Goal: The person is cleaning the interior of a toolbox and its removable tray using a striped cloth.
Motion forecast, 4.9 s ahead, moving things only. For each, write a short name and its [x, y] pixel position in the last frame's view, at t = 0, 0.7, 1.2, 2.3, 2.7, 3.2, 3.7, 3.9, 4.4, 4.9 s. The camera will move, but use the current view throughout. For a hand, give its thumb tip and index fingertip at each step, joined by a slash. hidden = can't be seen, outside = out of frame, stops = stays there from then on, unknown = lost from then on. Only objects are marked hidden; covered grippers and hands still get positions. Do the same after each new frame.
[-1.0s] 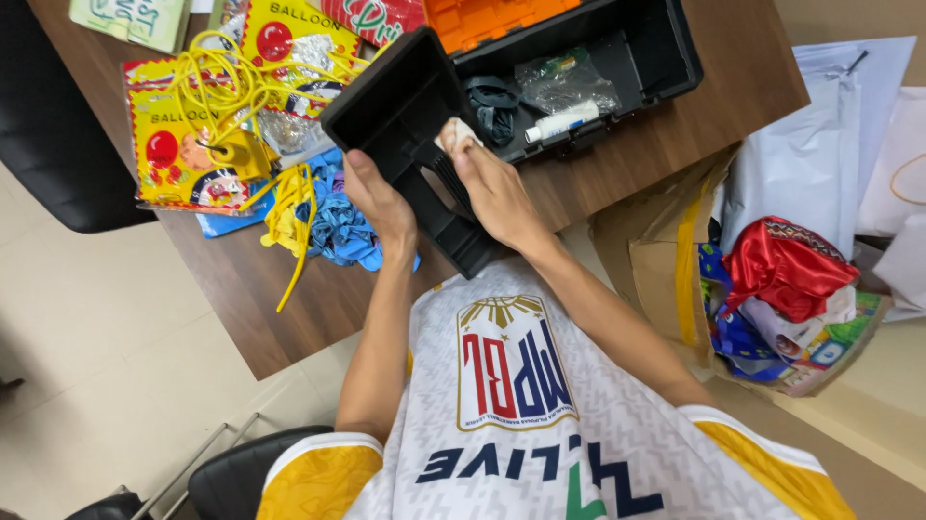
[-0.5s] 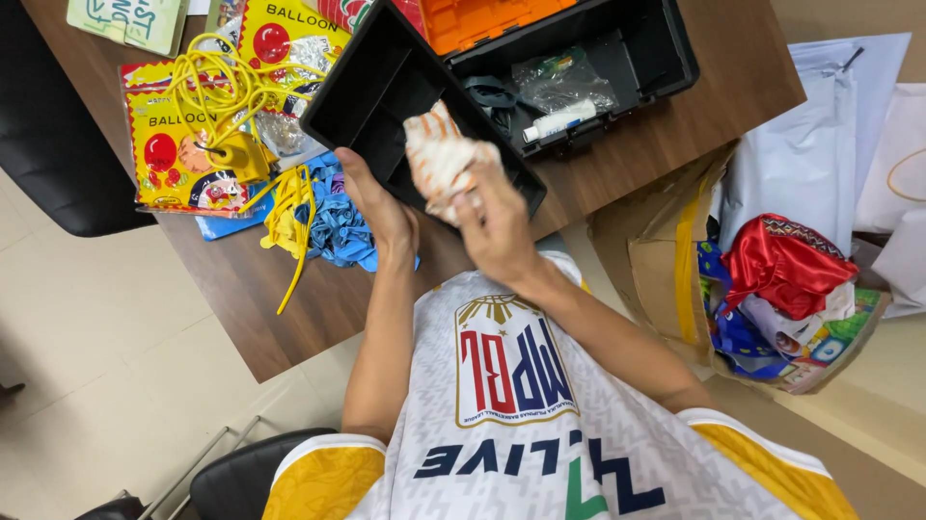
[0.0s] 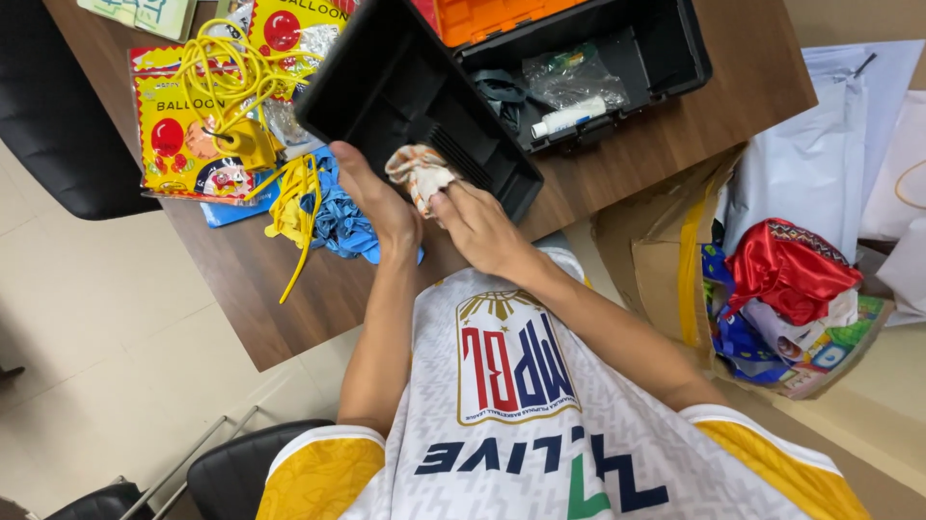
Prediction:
black plastic toolbox tray: [415, 116] [415, 127] [395, 125] [401, 131] [405, 123] [464, 62] [475, 97] [474, 104] [382, 147] [329, 170]
orange and white striped cloth: [421, 173] [430, 188] [414, 191] [478, 121] [541, 138] [557, 122] [608, 48] [584, 63] [479, 136] [418, 229]
left hand: [341, 151]/[358, 135] [330, 154]/[360, 125] [378, 168]/[363, 137] [414, 176]/[353, 150] [412, 171]/[365, 158] [500, 129]/[426, 132] [514, 146]/[444, 155] [508, 153]/[444, 159] [396, 197]/[354, 197] [313, 215]/[285, 209]
right hand: [438, 196]/[434, 190] [439, 229]/[439, 206] [452, 224]/[435, 194] [498, 160]/[489, 142] [537, 177]/[546, 155] [569, 173]/[554, 150] [628, 97]/[622, 78] [595, 109]/[578, 92] [501, 170]/[491, 157] [438, 241]/[432, 229]

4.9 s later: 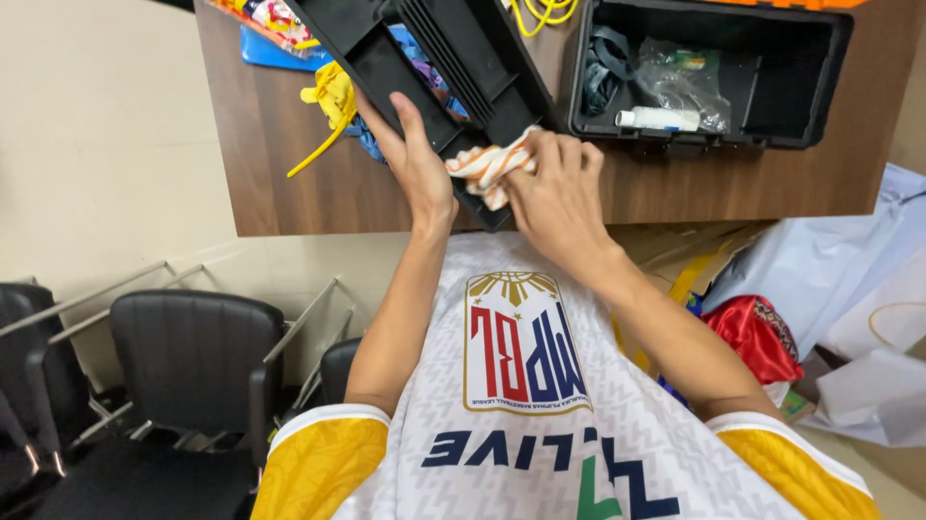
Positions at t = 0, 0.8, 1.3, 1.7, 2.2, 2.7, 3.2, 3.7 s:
black plastic toolbox tray: [427, 61] [448, 45] [517, 108] outside [491, 80] [454, 75] [486, 120] [453, 79]
orange and white striped cloth: [492, 168] [676, 101] outside [487, 163] outside [427, 217] outside [414, 195]
left hand: [394, 102]/[357, 80] [406, 74]/[402, 46] [495, 106]/[499, 110] [457, 49]/[453, 25] [466, 74]/[473, 49] [455, 119]/[474, 100] [476, 117]/[514, 103] [485, 137]/[517, 122]
right hand: [507, 189]/[506, 174] [631, 151]/[629, 143] outside [504, 195]/[492, 142] [526, 15]/outside [428, 236]/[412, 212] [600, 2]/outside [411, 247]/[393, 217]

